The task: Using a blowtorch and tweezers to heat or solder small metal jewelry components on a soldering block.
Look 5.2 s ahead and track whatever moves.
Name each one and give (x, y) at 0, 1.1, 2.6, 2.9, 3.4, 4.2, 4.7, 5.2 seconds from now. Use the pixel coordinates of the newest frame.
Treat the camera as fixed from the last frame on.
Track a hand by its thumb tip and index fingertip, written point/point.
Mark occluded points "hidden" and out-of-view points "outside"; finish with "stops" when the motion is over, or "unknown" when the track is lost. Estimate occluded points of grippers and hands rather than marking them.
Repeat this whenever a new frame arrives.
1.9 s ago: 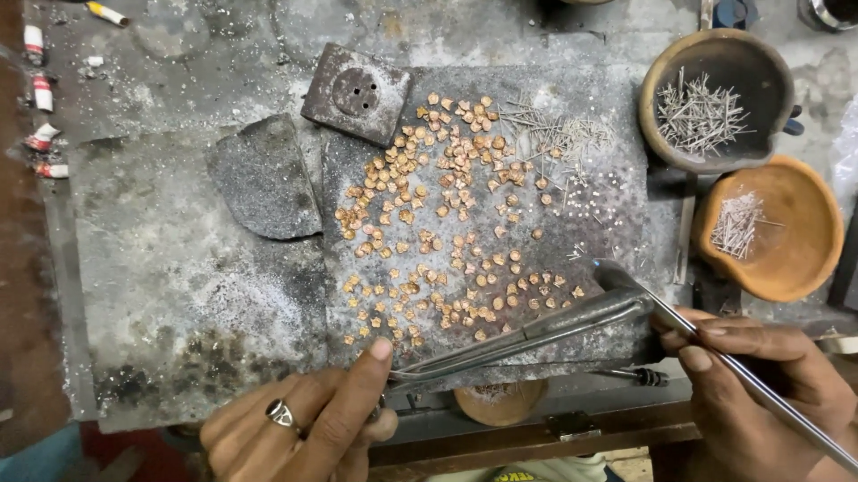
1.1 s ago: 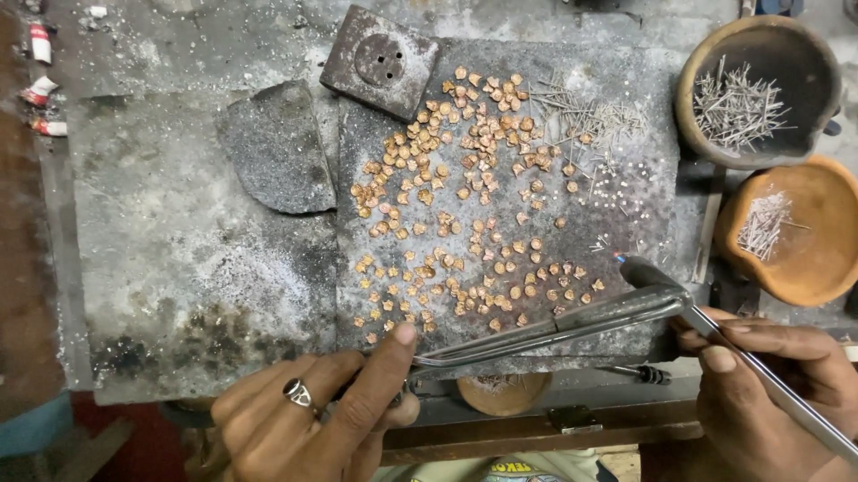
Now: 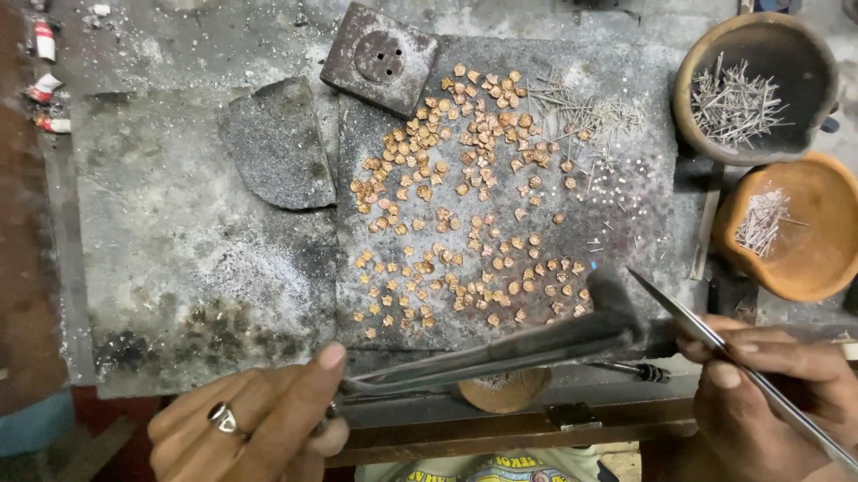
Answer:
metal gas blowtorch: (499, 356) (502, 383) (469, 371) (434, 367) (453, 345) (464, 328) (499, 323) (508, 313)
long steel tweezers: (744, 368) (717, 383) (720, 389) (705, 385) (734, 316) (745, 273) (756, 338) (756, 329)
left hand: (333, 379)/(337, 348) (343, 396)/(352, 369) (307, 391)/(316, 359) (269, 401)/(266, 352) (294, 381)/(291, 346) (298, 370)/(304, 340) (343, 366)/(339, 331) (358, 355)/(357, 321)
right hand: (715, 359)/(738, 354) (683, 380)/(706, 372) (682, 384)/(700, 369) (672, 386)/(695, 364) (721, 331)/(744, 313) (751, 302)/(732, 278) (716, 324)/(742, 310) (717, 318)/(737, 300)

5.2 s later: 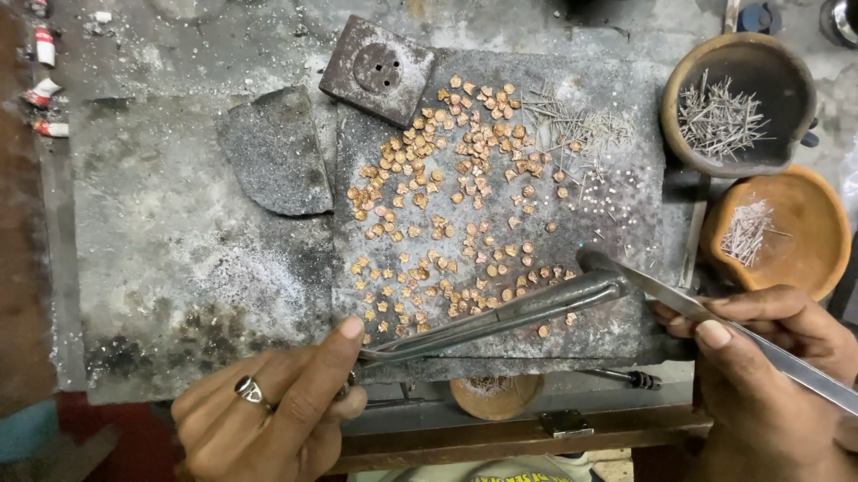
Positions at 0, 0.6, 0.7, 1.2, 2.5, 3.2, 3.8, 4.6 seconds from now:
metal gas blowtorch: (499, 319) (516, 330) (516, 329) (537, 321) (542, 314) (497, 328) (461, 421) (449, 422)
long steel tweezers: (740, 336) (738, 334) (738, 332) (751, 338) (752, 340) (740, 345) (702, 394) (688, 409)
left hand: (351, 359)/(351, 326) (372, 381)/(368, 330) (372, 378)/(369, 329) (390, 368)/(381, 326) (403, 360)/(397, 323) (344, 384)/(328, 343) (290, 432)/(301, 399) (276, 423)/(300, 397)
right hand: (703, 325)/(722, 308) (714, 329)/(735, 319) (711, 330)/(736, 319) (703, 315)/(732, 310) (699, 315)/(725, 306) (722, 350)/(748, 336) (687, 404)/(706, 391) (663, 418)/(676, 399)

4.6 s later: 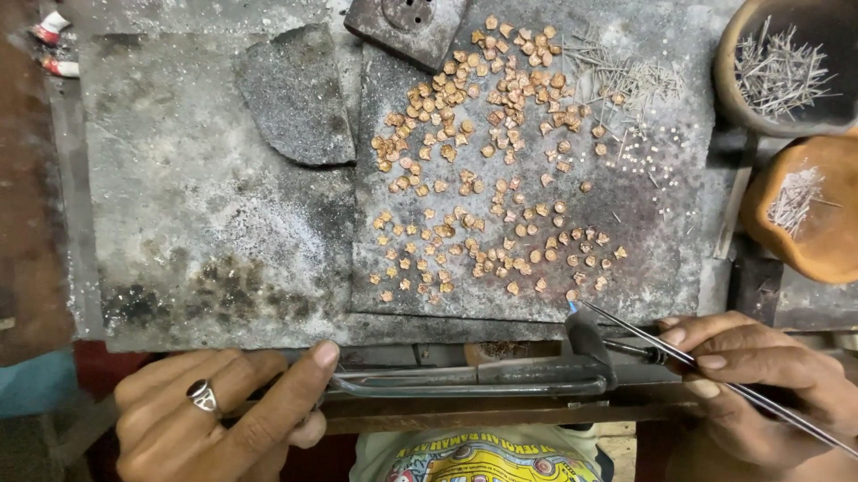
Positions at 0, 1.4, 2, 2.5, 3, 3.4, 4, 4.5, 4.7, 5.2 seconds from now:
metal gas blowtorch: (480, 378) (486, 378) (435, 363) (394, 325) (406, 334) (400, 335) (394, 338) (399, 340) (400, 332) (425, 304)
long steel tweezers: (721, 379) (722, 380) (725, 385) (725, 392) (728, 401) (701, 388) (732, 384) (700, 393) (717, 393) (797, 298)
left hand: (302, 371)/(327, 345) (316, 375)/(342, 350) (246, 393)/(255, 336) (213, 369)/(199, 385) (205, 371)/(195, 319) (197, 380)/(205, 327) (231, 380)/(202, 326) (210, 381)/(208, 336) (203, 371)/(205, 323) (234, 343)/(247, 308)
right hand: (694, 387)/(709, 368) (699, 386)/(711, 369) (692, 387)/(708, 372) (684, 389)/(710, 369) (691, 406)/(710, 377) (661, 392)/(671, 367) (697, 380)/(722, 355) (707, 449)/(667, 393) (713, 436)/(698, 404) (775, 300)/(814, 294)

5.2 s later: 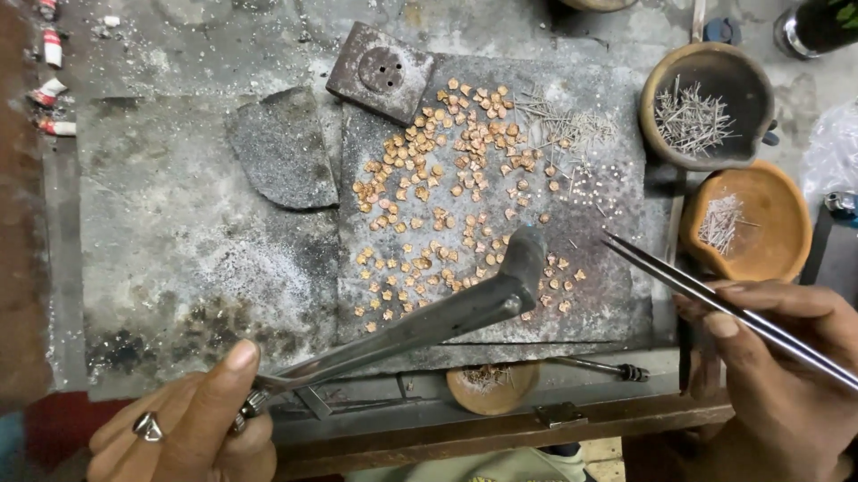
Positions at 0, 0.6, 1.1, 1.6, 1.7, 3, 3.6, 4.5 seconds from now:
metal gas blowtorch: (405, 335) (466, 299) (504, 268) (495, 256) (493, 255) (503, 251) (511, 251) (511, 254)
long steel tweezers: (727, 311) (723, 326) (723, 311) (718, 306) (710, 314) (710, 301) stops
left hand: (224, 383)/(239, 346) (312, 348)/(320, 318) (372, 336)/(365, 289) (356, 323)/(352, 283) (348, 322)/(347, 283) (380, 313)/(376, 277) (387, 316)/(384, 274) (380, 313)/(384, 277)
right hand: (709, 314)/(739, 307) (690, 329)/(703, 317) (678, 302)/(700, 288) (686, 300)/(718, 290) (674, 301)/(705, 290) (664, 280)/(689, 272) (667, 278)/(693, 268) (665, 275)/(685, 266)

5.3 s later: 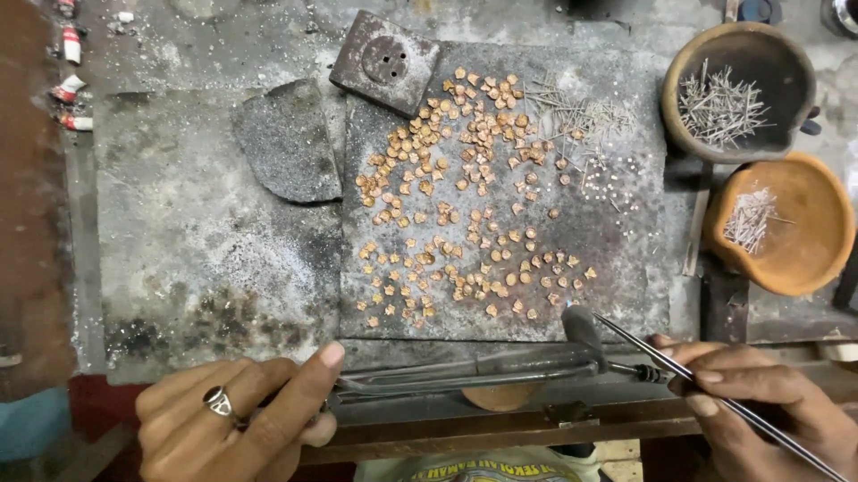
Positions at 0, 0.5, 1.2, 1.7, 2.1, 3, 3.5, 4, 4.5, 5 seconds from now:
metal gas blowtorch: (477, 371) (486, 384) (488, 379) (491, 378) (458, 371) (402, 330) (408, 332) (442, 316) (533, 309) (563, 310)
long steel tweezers: (711, 392) (701, 394) (704, 393) (703, 393) (708, 399) (701, 388) (767, 324) (767, 344) (768, 369) (767, 365)
left hand: (323, 377)/(333, 350) (324, 382)/(343, 361) (343, 391)/(351, 360) (339, 380)/(354, 357) (302, 386)/(297, 350) (215, 372)/(208, 336) (259, 373)/(229, 327) (287, 354)/(288, 320) (390, 349)/(385, 310) (423, 366)/(423, 310)
right hand: (696, 402)/(705, 388) (679, 402)/(692, 379) (681, 401)/(690, 379) (679, 399)/(690, 379) (679, 401)/(688, 380) (683, 400)/(701, 370) (750, 321)/(771, 313) (731, 332)/(752, 328) (720, 333)/(741, 326) (718, 329)/(744, 327)

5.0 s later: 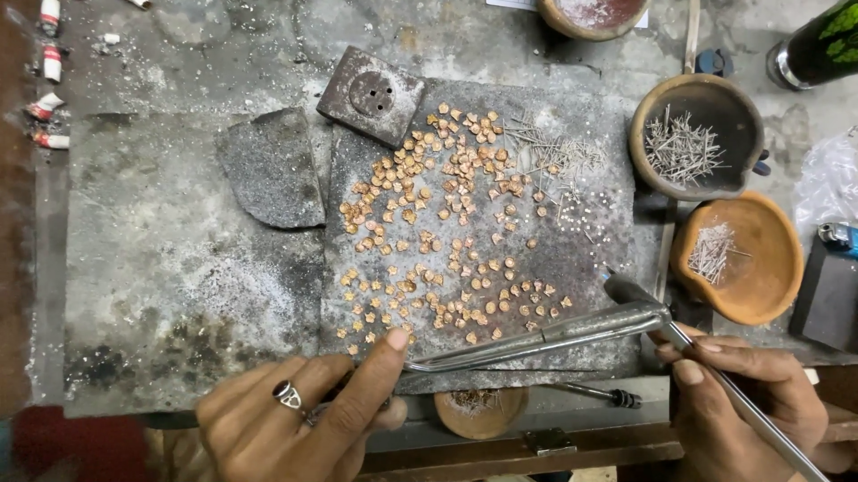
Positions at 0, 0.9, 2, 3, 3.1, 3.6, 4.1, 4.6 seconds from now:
metal gas blowtorch: (539, 340) (542, 332) (565, 325) (427, 347) (385, 366) (386, 401) (386, 391) (388, 388)
long steel tweezers: (731, 392) (733, 389) (734, 387) (641, 394) (629, 409) (605, 391) (598, 393) (591, 388)
left hand: (403, 395)/(403, 339) (404, 372)/(397, 333) (446, 353)/(435, 327) (262, 411)/(234, 373) (222, 404)/(197, 379) (232, 430)/(240, 394) (221, 408)/(243, 386) (242, 410)/(250, 381)
right hand: (685, 356)/(708, 355) (688, 349)/(712, 349) (695, 352)/(716, 352) (658, 432)/(664, 401) (629, 428)/(632, 404) (600, 403)/(611, 392) (591, 402)/(600, 388) (586, 404)/(595, 382)

